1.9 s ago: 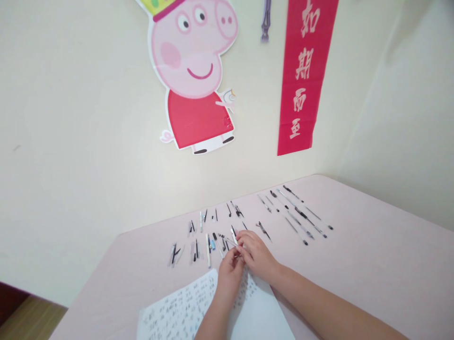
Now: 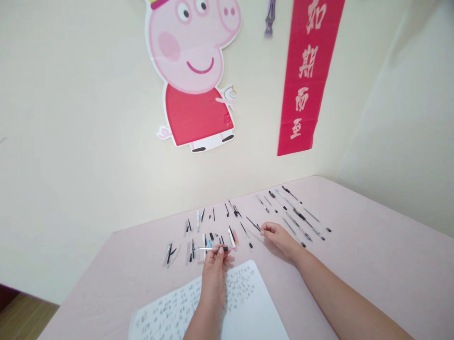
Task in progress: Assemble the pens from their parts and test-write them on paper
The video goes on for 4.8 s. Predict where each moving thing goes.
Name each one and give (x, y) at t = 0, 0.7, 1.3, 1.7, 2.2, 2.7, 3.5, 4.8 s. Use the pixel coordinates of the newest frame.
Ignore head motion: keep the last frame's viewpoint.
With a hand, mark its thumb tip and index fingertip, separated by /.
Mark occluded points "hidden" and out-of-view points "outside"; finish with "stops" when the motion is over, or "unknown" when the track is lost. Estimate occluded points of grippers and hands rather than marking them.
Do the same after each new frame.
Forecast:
black ink refill: (255, 226) (249, 251) (249, 252) (244, 253) (239, 252) (235, 250) stops
left hand: (224, 247)/(222, 247) (217, 247)/(217, 246) (220, 245)/(219, 246) (231, 248)/(230, 248) (234, 249)/(234, 250) (228, 248)/(227, 248) stops
right hand: (261, 233)/(264, 236) (261, 256)/(261, 255) (261, 256)/(261, 256) (252, 254)/(257, 257) (243, 254)/(249, 257) (262, 229)/(258, 227) (259, 233)/(250, 232) (256, 235)/(252, 237)

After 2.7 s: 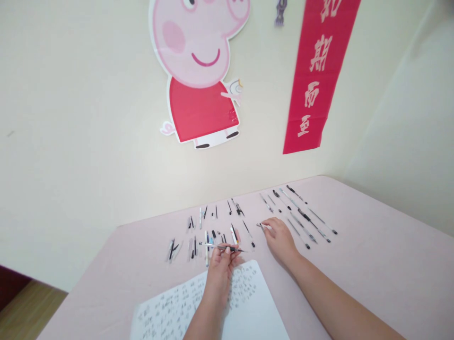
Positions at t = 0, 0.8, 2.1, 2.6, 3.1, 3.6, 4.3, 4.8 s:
small pen tip cone: hidden hidden hidden (249, 240) (245, 243) (243, 246) stops
right hand: (266, 229)/(261, 226) (262, 233)/(253, 231) (259, 234)/(255, 236) (249, 242)/(247, 243) (245, 248)/(243, 245) (244, 249)/(244, 250) stops

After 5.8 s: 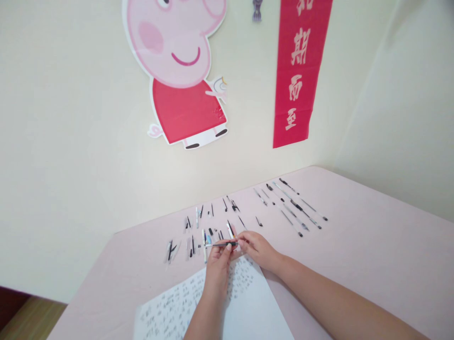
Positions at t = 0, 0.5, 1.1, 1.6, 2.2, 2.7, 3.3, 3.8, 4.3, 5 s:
clear pen barrel with black grip: (220, 245) (221, 244) (221, 245) (221, 245) (221, 244) (221, 244) (227, 247) (261, 239) (256, 276) (252, 279)
right hand: (239, 242)/(238, 247) (238, 242)/(240, 252) (239, 242)/(241, 252) (238, 244)/(241, 251) (238, 246)/(241, 252) (238, 245)/(241, 252) (238, 248)/(237, 248) (246, 248)/(245, 248) (245, 292)/(240, 291) (247, 297)/(241, 299)

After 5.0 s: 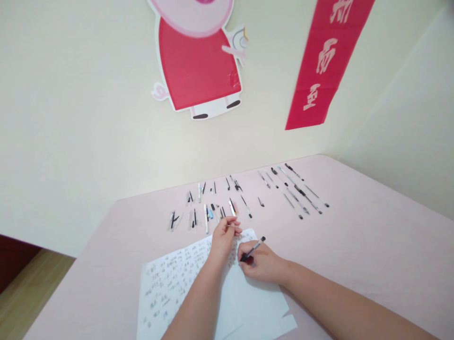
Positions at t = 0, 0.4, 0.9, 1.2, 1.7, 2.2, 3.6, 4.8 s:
clear pen barrel with black grip: (253, 249) (252, 251) (252, 251) (253, 251) (253, 251) (257, 240) (259, 224) (254, 246)
pen cap with black clip: (260, 202) (260, 202) (260, 202) (260, 202) (260, 202) (260, 202) (260, 202) (240, 219)
right hand: (246, 264)/(240, 265) (246, 263)/(240, 265) (247, 264)/(241, 267) (246, 263)/(241, 266) (247, 263)/(242, 267) (246, 254)/(243, 255) (261, 216)/(256, 204) (252, 230)/(242, 216)

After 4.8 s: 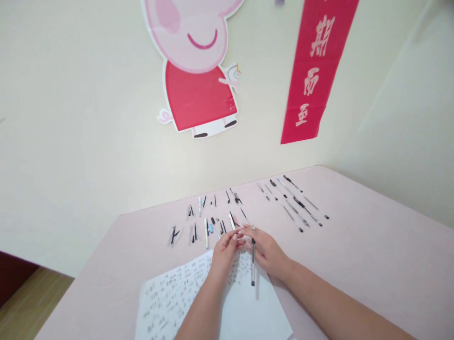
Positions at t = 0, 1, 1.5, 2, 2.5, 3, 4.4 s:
clear pen barrel with black grip: (253, 262) (271, 247) (267, 243) (263, 229) (261, 230) (260, 230) (235, 230)
pen cap with black clip: (240, 233) (234, 237) (238, 239) (242, 241) (241, 242) (241, 242) (219, 228)
left hand: (238, 235)/(240, 232) (242, 240)/(239, 234) (241, 243)/(242, 237) (245, 244)/(246, 241) (245, 244)/(247, 242) (244, 244)/(247, 241) (221, 229)/(221, 231)
right hand: (251, 245)/(241, 230) (253, 245)/(245, 241) (251, 242)/(248, 242) (254, 233)/(251, 230) (256, 227)/(246, 233) (255, 227)/(245, 234) (252, 234)/(250, 233)

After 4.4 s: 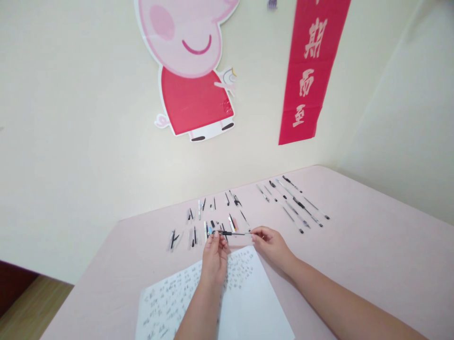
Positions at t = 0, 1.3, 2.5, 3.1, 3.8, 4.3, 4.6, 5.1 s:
clear pen barrel with black grip: (233, 233) (263, 195) (255, 195) stops
pen cap with black clip: (218, 232) (258, 188) (251, 189) stops
left hand: (220, 232)/(220, 235) (236, 238)/(235, 236) (236, 238)/(236, 236) (236, 238)/(236, 240) (239, 240)/(240, 246) (235, 237)/(238, 238) stops
right hand: (252, 237)/(250, 236) (268, 209)/(269, 212) (260, 205)/(264, 206) (255, 226)/(254, 230) (246, 237)/(252, 239) stops

